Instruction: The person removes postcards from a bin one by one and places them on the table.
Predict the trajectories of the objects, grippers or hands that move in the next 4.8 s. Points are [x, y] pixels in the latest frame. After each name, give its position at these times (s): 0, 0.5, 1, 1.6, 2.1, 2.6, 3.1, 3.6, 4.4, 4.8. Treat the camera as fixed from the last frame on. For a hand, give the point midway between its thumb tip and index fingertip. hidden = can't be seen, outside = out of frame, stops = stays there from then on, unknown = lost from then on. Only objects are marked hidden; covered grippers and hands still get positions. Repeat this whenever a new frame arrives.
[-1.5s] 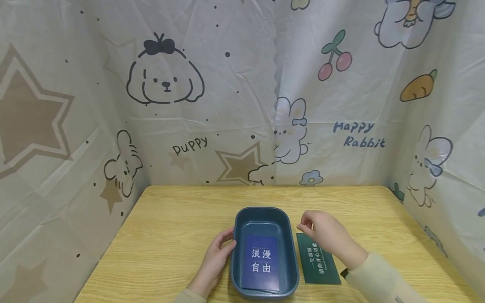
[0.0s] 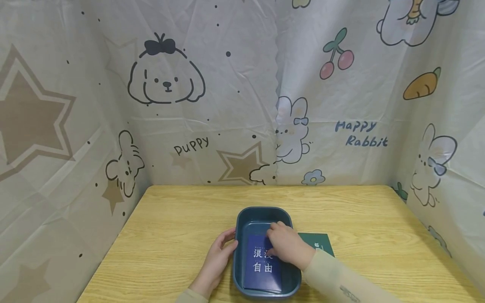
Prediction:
blue postcard with four large white characters: [263, 262] [263, 261] [263, 261] [263, 258] [262, 256] [262, 252] [277, 232] [304, 231] [319, 246] [320, 253]
right hand: [261, 242] [263, 242] [263, 240] [261, 235] [260, 225] [262, 221] [277, 204] [300, 203] [313, 218] [311, 225]

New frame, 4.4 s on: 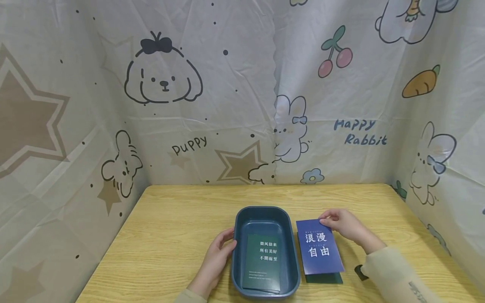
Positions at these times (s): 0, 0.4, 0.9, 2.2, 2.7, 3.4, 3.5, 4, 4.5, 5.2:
blue postcard with four large white characters: [318, 246] [319, 252] [319, 254] stops
right hand: [312, 217] [310, 224] [311, 227] [313, 231] [313, 231] [298, 216] [293, 215] [271, 222] [260, 234] [259, 240]

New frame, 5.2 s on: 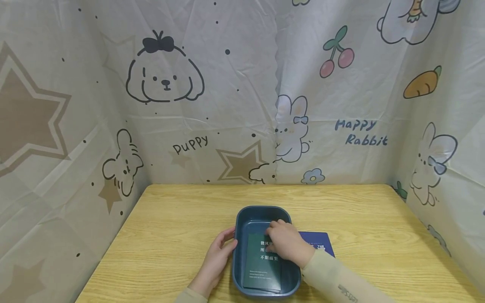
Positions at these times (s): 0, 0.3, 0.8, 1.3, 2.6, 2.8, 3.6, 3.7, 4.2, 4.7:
green postcard with three rows of white characters: [262, 261] [263, 261] [263, 260] [263, 260] [261, 259] [261, 259] [276, 239] [284, 237] [303, 234] [315, 239]
right hand: [260, 239] [260, 240] [261, 239] [261, 239] [256, 230] [257, 228] [274, 208] [280, 206] [299, 204] [308, 209]

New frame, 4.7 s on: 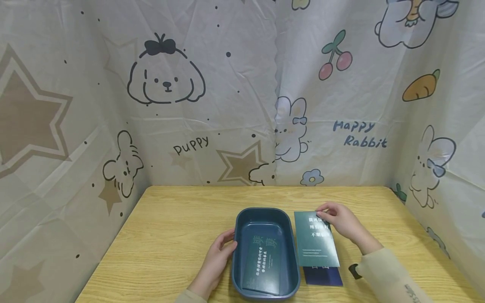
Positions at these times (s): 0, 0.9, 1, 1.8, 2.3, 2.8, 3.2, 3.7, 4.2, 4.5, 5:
green postcard with three rows of white characters: [315, 239] [318, 251] [318, 252] [318, 256] stops
right hand: [308, 210] [309, 223] [309, 224] [310, 229] stops

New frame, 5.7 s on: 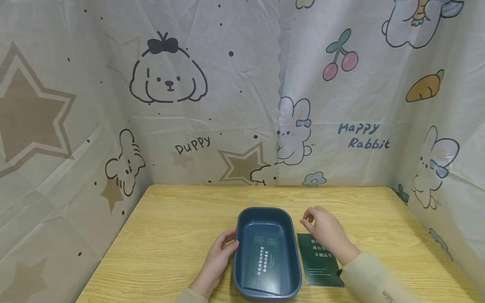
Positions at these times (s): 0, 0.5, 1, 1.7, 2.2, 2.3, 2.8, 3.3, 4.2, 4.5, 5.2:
right hand: [296, 219] [280, 221] [268, 231] [263, 235] [262, 235] [263, 236] [264, 239] [265, 242] [266, 242] [266, 242] [266, 238]

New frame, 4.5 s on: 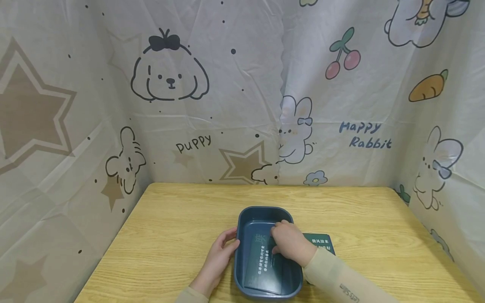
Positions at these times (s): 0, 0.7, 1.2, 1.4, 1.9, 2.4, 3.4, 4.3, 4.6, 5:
green patterned postcard with two sideways text lines: [264, 263] [265, 261] [265, 260] [265, 260] [265, 260] [266, 260] [274, 243] [317, 240] [324, 246] [322, 253]
right hand: [266, 241] [266, 238] [266, 234] [266, 233] [266, 231] [268, 230] [280, 216] [312, 210] [315, 216] [312, 223]

